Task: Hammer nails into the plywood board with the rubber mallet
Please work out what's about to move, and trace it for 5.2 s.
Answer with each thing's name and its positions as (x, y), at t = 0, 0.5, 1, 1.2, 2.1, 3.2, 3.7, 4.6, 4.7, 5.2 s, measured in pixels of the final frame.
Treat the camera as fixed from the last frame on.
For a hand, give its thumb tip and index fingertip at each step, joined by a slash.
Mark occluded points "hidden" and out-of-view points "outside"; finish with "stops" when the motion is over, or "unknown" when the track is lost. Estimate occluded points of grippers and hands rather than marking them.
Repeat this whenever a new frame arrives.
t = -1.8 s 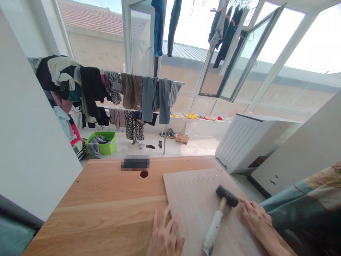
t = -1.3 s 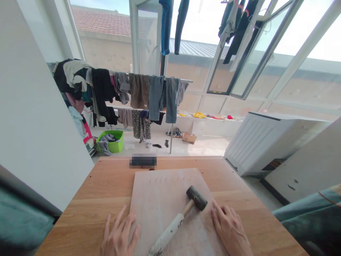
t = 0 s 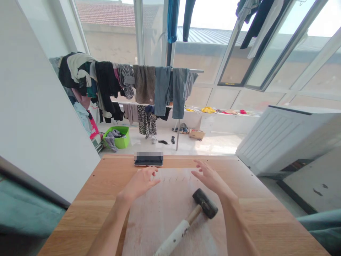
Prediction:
bunch of metal nails: (174, 179) (174, 179) (174, 179) (174, 179) (174, 179) (158, 177) (160, 178) stops
left hand: (159, 179)/(158, 173) (152, 177)/(157, 177) (157, 176)/(161, 176) (158, 176)/(162, 177) (159, 177)/(161, 178) (159, 178)/(163, 179) (162, 179)/(165, 180) stops
right hand: (193, 170)/(193, 161) (199, 178)/(193, 166) (202, 177)/(192, 166) (200, 176)/(190, 164) (197, 177)/(187, 165) (193, 178)/(184, 168) (189, 178)/(180, 168) (189, 180)/(178, 170) (188, 181)/(178, 170) (186, 179)/(176, 169)

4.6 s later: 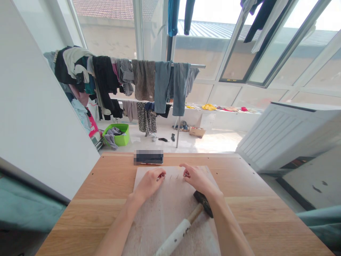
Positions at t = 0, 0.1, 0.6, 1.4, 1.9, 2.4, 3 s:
bunch of metal nails: (161, 176) (161, 176) (162, 176) (168, 176) (168, 176) (172, 182) (171, 184)
left hand: (162, 178)/(166, 177) (162, 178)/(166, 177) (164, 178)/(167, 178) (169, 178)/(173, 177) (170, 178)/(174, 177) (171, 186)/(176, 177) (170, 189)/(175, 185)
right hand: (190, 179)/(178, 168) (189, 179)/(178, 168) (187, 177)/(177, 167) (181, 178)/(171, 169) (181, 177)/(171, 169) (179, 185)/(170, 176) (176, 190)/(166, 180)

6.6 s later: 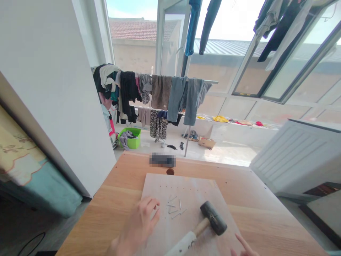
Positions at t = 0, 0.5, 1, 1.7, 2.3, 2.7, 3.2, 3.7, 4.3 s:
rubber mallet with white handle: (202, 227) (208, 222) (216, 216) (226, 214) (222, 213) (224, 211) (225, 199) (228, 199) (221, 198)
left hand: (156, 208)/(160, 208) (170, 205)/(175, 203) (172, 203)/(174, 204) (203, 193)/(206, 194) (204, 192)/(207, 192) (205, 192)/(209, 192) (204, 191)/(209, 190) (205, 191)/(208, 192) (204, 192)/(208, 193)

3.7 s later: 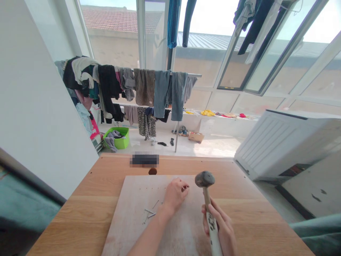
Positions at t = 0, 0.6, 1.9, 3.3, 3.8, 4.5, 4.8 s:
left hand: (187, 189)/(191, 189) (186, 190)/(190, 190) (165, 195)/(165, 194) (180, 184)/(181, 185) (179, 187)/(181, 188) (179, 189)/(182, 183) (178, 189)/(182, 182)
right hand: (208, 204)/(201, 201) (202, 206)/(197, 205) (203, 203)/(199, 203) (202, 203)/(197, 198) (201, 205)/(200, 198) (204, 217)/(205, 210) (204, 215)/(204, 211)

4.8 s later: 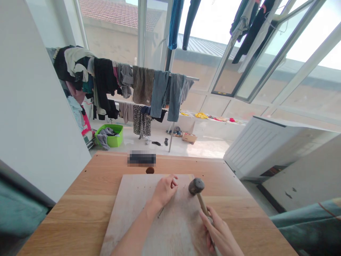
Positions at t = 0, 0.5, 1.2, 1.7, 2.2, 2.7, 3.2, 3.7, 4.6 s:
rubber mallet with white handle: (201, 200) (200, 196) (186, 189) (191, 201) (195, 212) stops
metal nail: hidden hidden hidden hidden hidden (158, 201) (161, 197) (168, 184) (170, 185)
left hand: (175, 188)/(179, 181) (175, 188)/(178, 180) (174, 188)/(177, 172) (176, 187)/(177, 173) (177, 188)/(177, 177) (158, 200)/(161, 192) (159, 199)/(158, 197) (165, 185)/(168, 187) (167, 187)/(171, 188)
right hand: (200, 211)/(199, 208) (198, 197)/(195, 198) (187, 193)/(184, 193) unknown

